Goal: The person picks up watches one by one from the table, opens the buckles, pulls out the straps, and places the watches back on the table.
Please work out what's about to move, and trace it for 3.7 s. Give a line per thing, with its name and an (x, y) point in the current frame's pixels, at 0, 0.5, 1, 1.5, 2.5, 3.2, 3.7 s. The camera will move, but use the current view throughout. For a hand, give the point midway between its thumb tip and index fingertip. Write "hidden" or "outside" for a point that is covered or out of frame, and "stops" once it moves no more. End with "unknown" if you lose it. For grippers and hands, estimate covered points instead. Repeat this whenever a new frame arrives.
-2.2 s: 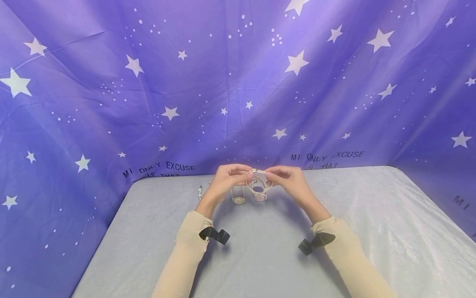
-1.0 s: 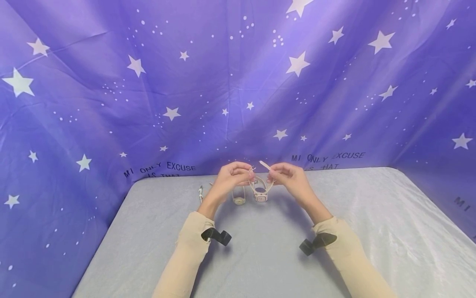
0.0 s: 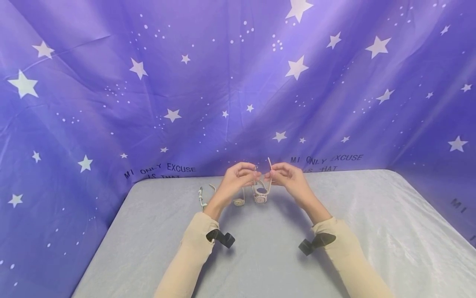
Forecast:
pale pink wristwatch: (263, 189) (268, 184) (279, 182) (280, 189) (279, 195) stops
left hand: (259, 172) (264, 165) (273, 164) (278, 173) (272, 181) stops
right hand: (274, 172) (280, 167) (289, 163) (288, 170) (286, 181) stops

